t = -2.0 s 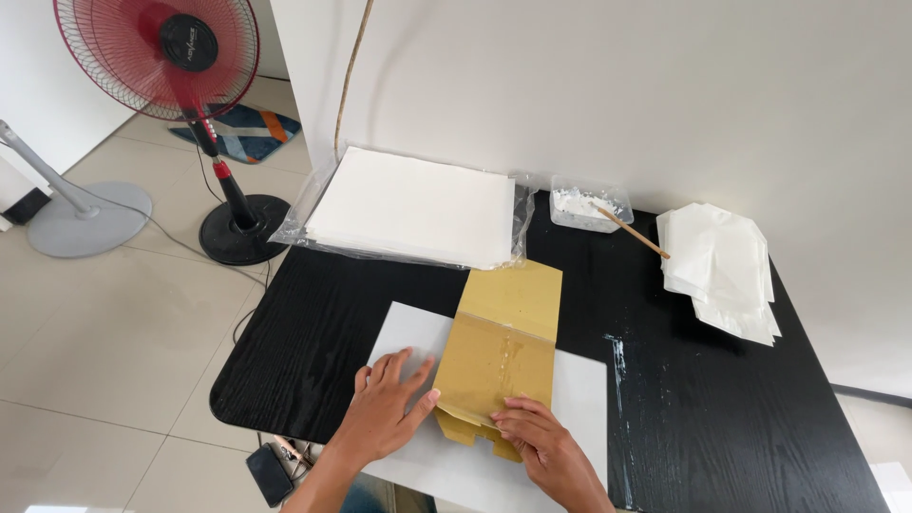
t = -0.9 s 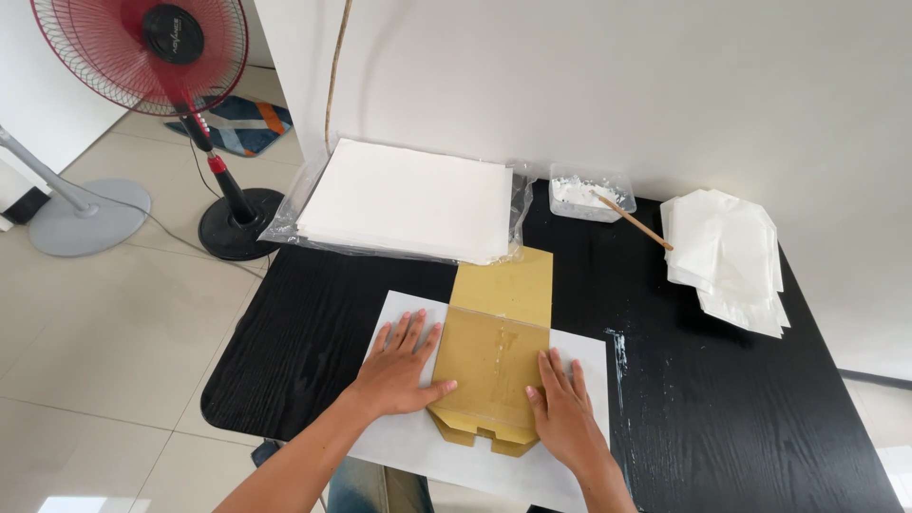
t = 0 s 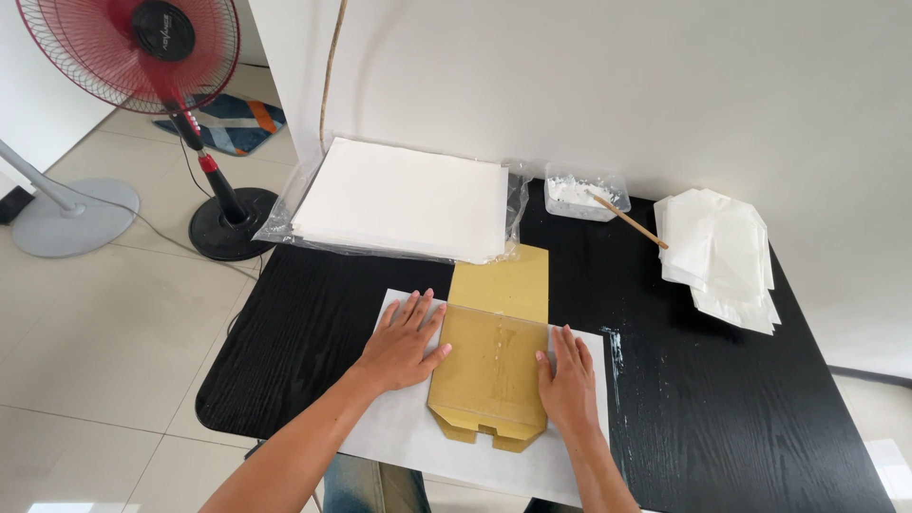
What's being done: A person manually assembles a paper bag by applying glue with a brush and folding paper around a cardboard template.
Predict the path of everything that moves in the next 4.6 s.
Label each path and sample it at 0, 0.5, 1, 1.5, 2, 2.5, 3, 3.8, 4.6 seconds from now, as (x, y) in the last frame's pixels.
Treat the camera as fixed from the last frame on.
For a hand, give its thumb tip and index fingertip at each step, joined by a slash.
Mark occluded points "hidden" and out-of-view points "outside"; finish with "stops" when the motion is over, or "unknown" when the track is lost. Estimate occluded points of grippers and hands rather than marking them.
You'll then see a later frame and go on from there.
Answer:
left hand: (444, 346)/(437, 305) (440, 343)/(437, 304) (435, 331)/(434, 303) (433, 331)/(435, 301) (431, 329)/(438, 305) (431, 330)/(438, 302) (431, 330)/(434, 298) (406, 378)/(370, 336) (402, 338)/(400, 331)
right hand: (542, 356)/(555, 332) (540, 355)/(546, 335) (549, 353)/(550, 329) (547, 353)/(550, 325) (549, 351)/(551, 323) (549, 354)/(551, 323) (548, 354)/(554, 324) (512, 421)/(540, 380) (511, 415)/(537, 375)

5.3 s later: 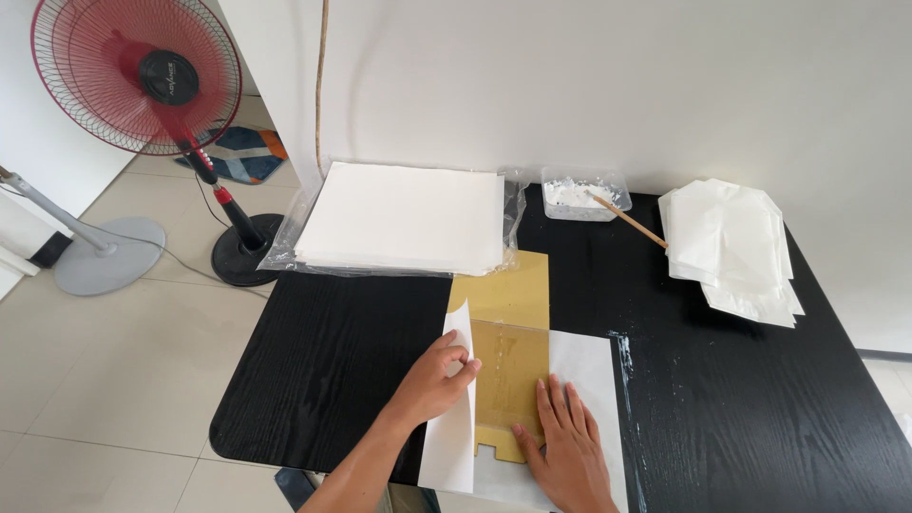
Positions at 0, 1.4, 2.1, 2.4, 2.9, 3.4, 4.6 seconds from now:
left hand: (477, 369)/(466, 382) (486, 415)/(476, 349) (492, 412)/(473, 354) (490, 433)/(473, 379) outside/(469, 462) outside/(458, 493) (477, 389)/(458, 334)
right hand: (517, 427)/(544, 385) (516, 386)/(533, 374) (490, 335)/(506, 342) (488, 335)/(510, 343) (485, 337)/(507, 344) (484, 339)/(505, 344) (542, 368)/(554, 346)

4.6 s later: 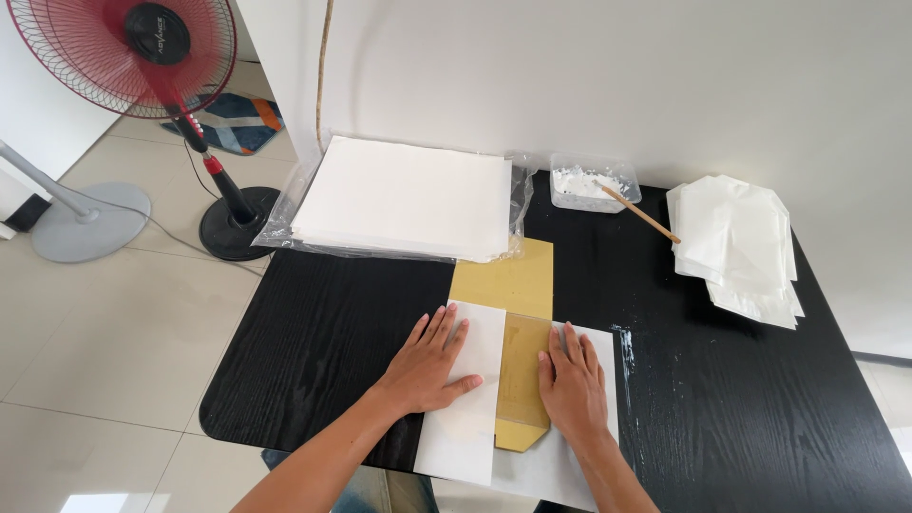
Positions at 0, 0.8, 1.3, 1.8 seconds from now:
left hand: (478, 377)/(460, 320) (475, 401)/(460, 340) (461, 497)/(434, 396) (451, 490)/(446, 422)
right hand: (542, 358)/(556, 335) (542, 356)/(556, 332) (505, 469)/(522, 415) (501, 459)/(517, 430)

